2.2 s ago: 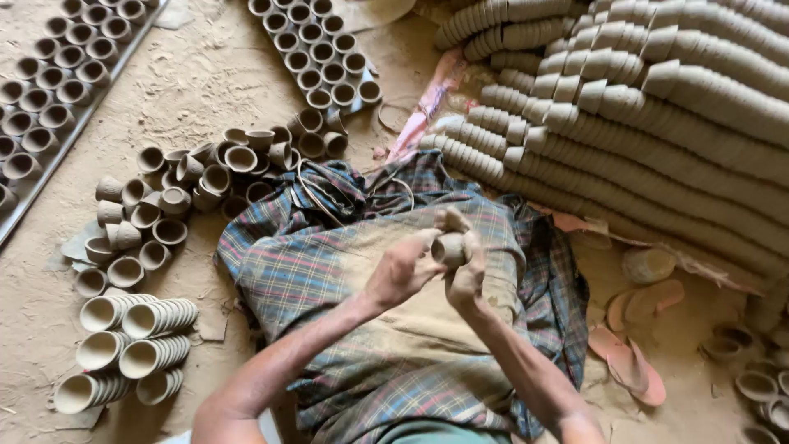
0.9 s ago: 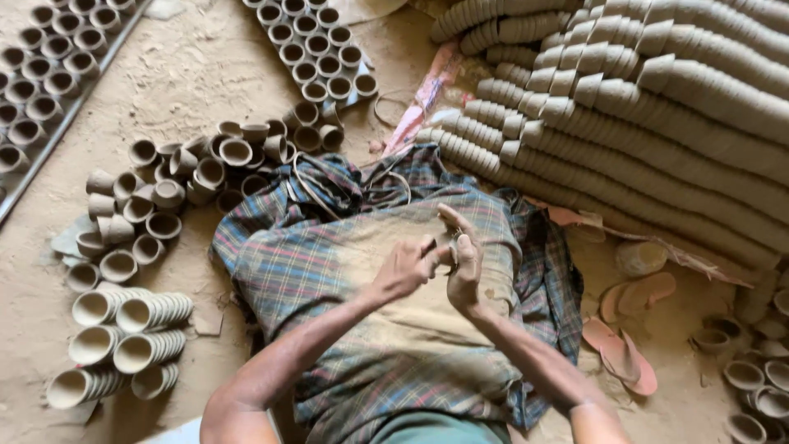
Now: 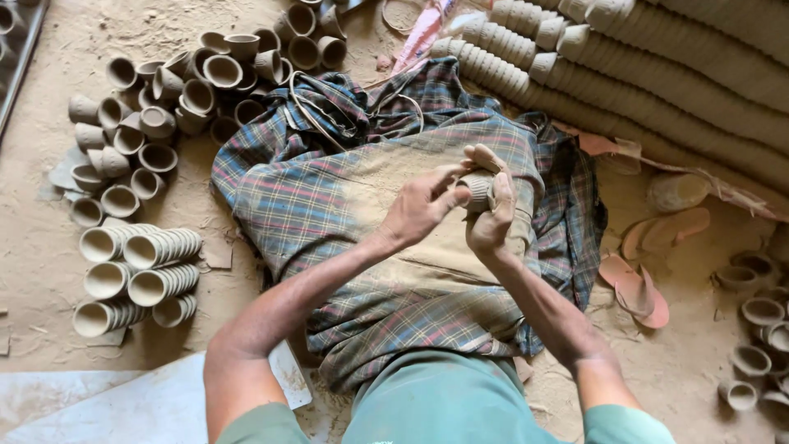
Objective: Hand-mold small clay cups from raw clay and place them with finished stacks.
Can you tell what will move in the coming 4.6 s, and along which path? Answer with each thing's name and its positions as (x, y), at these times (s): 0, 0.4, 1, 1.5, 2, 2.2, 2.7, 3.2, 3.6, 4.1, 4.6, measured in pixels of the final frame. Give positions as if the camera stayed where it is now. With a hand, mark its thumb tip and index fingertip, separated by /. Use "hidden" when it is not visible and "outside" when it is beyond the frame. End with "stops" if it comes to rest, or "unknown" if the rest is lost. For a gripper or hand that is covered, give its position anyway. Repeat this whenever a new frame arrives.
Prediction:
small clay cup: (476, 191) (471, 199) (474, 197) (469, 208) (477, 200) (479, 208) (472, 201) (466, 213) (472, 188) (473, 200) (446, 192)
left hand: (467, 192)/(463, 167) (474, 219)/(470, 179) (477, 186)/(480, 195) (446, 217)/(484, 201) (473, 208)/(470, 214) (458, 215)/(477, 179) (466, 200)/(468, 202) (443, 213)/(477, 199) (473, 213)/(467, 173) (476, 214)/(467, 195) (433, 208)/(456, 174)
right hand: (502, 174)/(478, 149) (499, 179)/(476, 149) (501, 186)/(482, 153) (491, 180)/(462, 160) (504, 200)/(483, 164) (512, 191)/(487, 160) (505, 190)/(479, 158) (485, 185)/(455, 166) (496, 178)/(474, 146) (500, 191)/(477, 155) (495, 175)/(461, 163)

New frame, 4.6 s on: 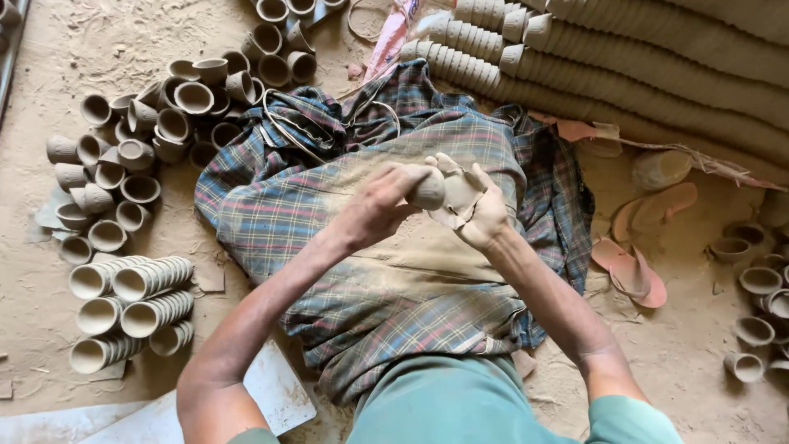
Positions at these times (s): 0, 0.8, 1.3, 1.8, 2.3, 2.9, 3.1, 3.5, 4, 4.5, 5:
small clay cup: (425, 189) (393, 180) (391, 181) (387, 188) (391, 177) (427, 184) (440, 195) (426, 175) (420, 192) (429, 185) (430, 160)
clay-coated piece of sandpaper: (457, 197) (441, 187) (456, 177) (452, 191) (448, 190) (446, 191) (455, 193) (444, 191) (444, 187) stops
left hand: (414, 206)/(432, 170) (375, 175)/(396, 178) (390, 184)/(398, 168) (369, 179)/(388, 172) (373, 178)/(396, 171) (431, 198)/(433, 194) (438, 204)/(440, 203) (428, 187)/(432, 186) (404, 192)/(421, 185) (426, 204)/(433, 193) (422, 181)/(434, 172)
right hand: (477, 163)/(441, 155) (438, 182)/(430, 154) (459, 172)/(449, 149) (466, 168)/(448, 153) (460, 172)/(445, 155) (461, 168)/(434, 150) (466, 166)/(432, 150) (465, 166)/(428, 157) (463, 158)/(433, 142) (466, 155)/(438, 139) (460, 158)/(432, 140)

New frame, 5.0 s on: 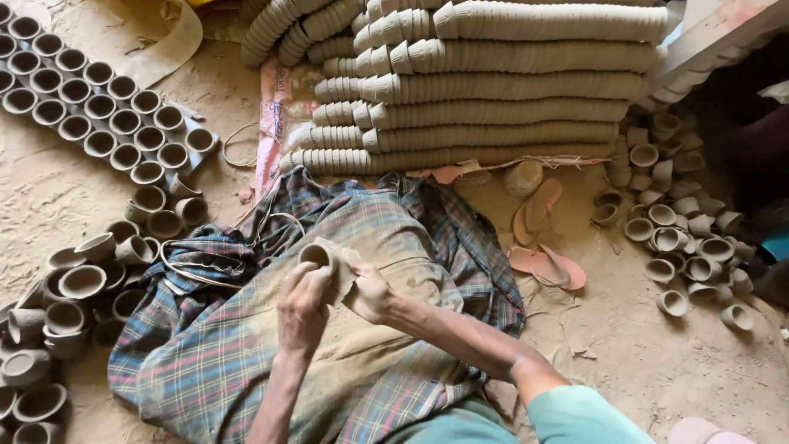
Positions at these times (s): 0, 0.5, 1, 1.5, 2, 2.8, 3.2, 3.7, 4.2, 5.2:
small clay cup: (319, 261) (331, 275) (335, 273) (330, 272) (323, 258) (258, 250) (319, 267) (324, 273) (324, 273) (324, 263)
clay-coated piece of sandpaper: (341, 274) (341, 261) (350, 272) (346, 273) (345, 276) (342, 272) (344, 265) (344, 271) (344, 269) (340, 256)
left hand: (321, 282)/(327, 270) (341, 285)/(334, 279) (342, 286)/(344, 279) (334, 284)/(335, 278) (321, 278)/(321, 265) (266, 263)/(267, 261) (317, 291)/(313, 293) (329, 294)/(328, 290) (341, 295)/(332, 289) (316, 272)/(325, 273)
right hand: (345, 249)/(316, 245) (344, 253)/(320, 243) (349, 247)/(320, 242) (352, 245)/(319, 246) (352, 245)/(325, 243) (353, 241)/(326, 239) (351, 242)/(325, 239) (343, 239)/(308, 242) (345, 241)/(312, 241) (333, 229)/(301, 231)

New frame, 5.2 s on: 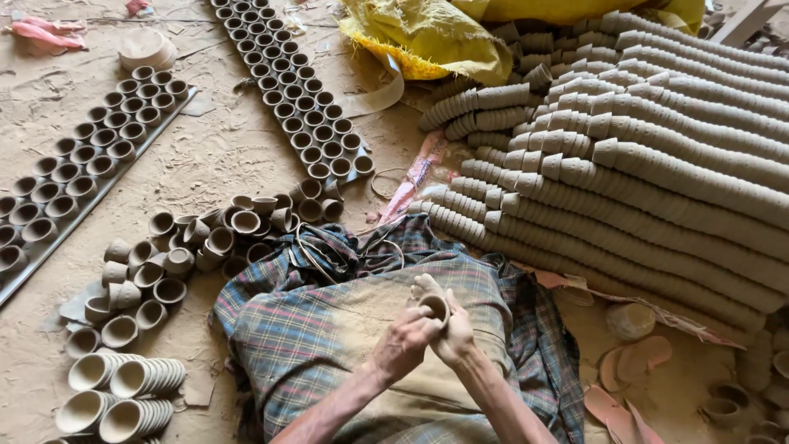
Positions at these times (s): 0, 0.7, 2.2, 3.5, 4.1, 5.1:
small clay cup: (432, 311) (418, 284) (441, 322) (438, 325) (438, 326) (433, 319)
clay-coated piece of sandpaper: (445, 313) (435, 301) hidden hidden hidden hidden
left hand: (423, 315)/(430, 319) (425, 306)/(424, 304) (277, 142)/(287, 141) (273, 116)/(277, 118) (346, 108)/(342, 117) (427, 341)/(434, 335)
right hand: (451, 288)/(424, 277) (447, 288)/(426, 271) (446, 298)/(430, 292) (446, 301)/(429, 296) (447, 302)/(427, 298) (451, 296)/(427, 290)

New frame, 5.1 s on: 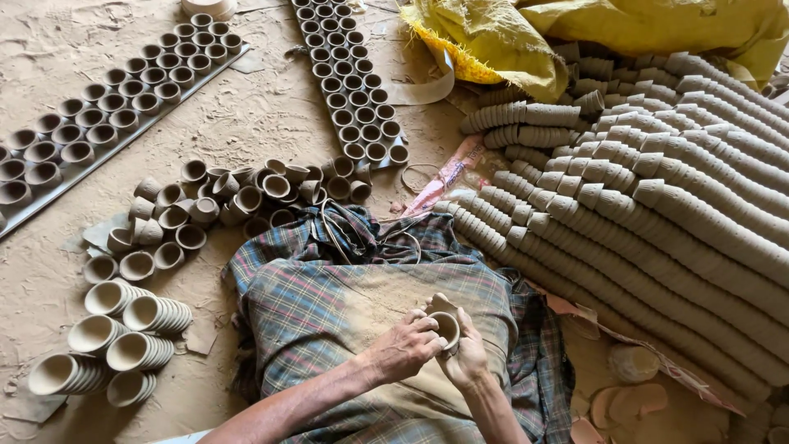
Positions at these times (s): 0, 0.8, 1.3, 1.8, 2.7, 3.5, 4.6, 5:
small clay cup: (441, 329) (440, 322) (459, 322) (443, 308) (434, 290) (444, 300) (449, 310) (444, 318)
left hand: (433, 350)/(441, 345) (433, 339)/(441, 334) (445, 339)/(459, 342) (431, 335)/(448, 328) (427, 315)/(440, 308) (443, 323)/(447, 315) (451, 332)/(451, 323) (373, 130)/(350, 129)
right hand: (463, 310)/(440, 300) (466, 309)/(436, 296) (470, 304)/(444, 308) (464, 286)/(438, 290) (459, 293)/(432, 283) (471, 305)/(444, 289) (462, 294)/(440, 289) (456, 301)/(438, 289)

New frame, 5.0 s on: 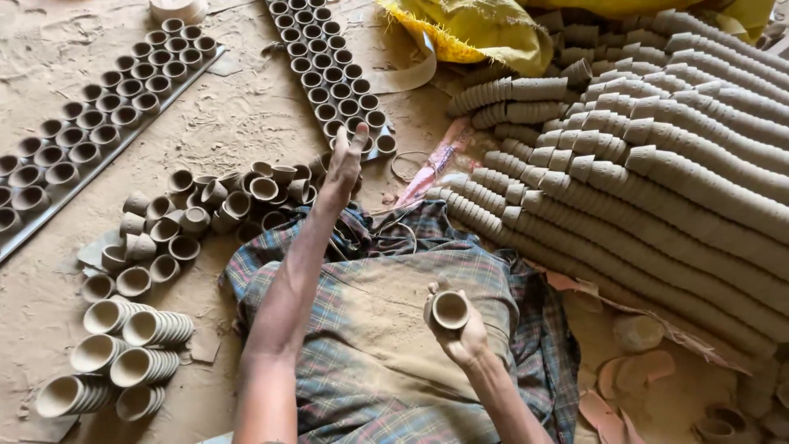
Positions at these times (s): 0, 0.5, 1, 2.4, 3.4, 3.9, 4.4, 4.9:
small clay cup: (450, 310) (457, 310) (452, 308) (450, 258) (446, 245) (413, 276) (415, 268) (430, 284)
clay-coated piece of sandpaper: hidden hidden hidden hidden hidden (451, 273) (428, 267) (435, 263)
left hand: (359, 126)/(337, 125) (465, 327)/(477, 316) (372, 179)/(363, 158) (457, 282)/(458, 278) (440, 278)/(445, 274) (394, 273)/(410, 272) (417, 279)/(420, 281) (427, 293)/(426, 301)
right hand: (461, 291)/(442, 281) (470, 287)/(449, 278) (467, 292)/(446, 282) (417, 270)/(402, 277) (366, 220)/(347, 218) (463, 275)/(455, 250) (430, 280)/(424, 249) (444, 253)/(427, 237)

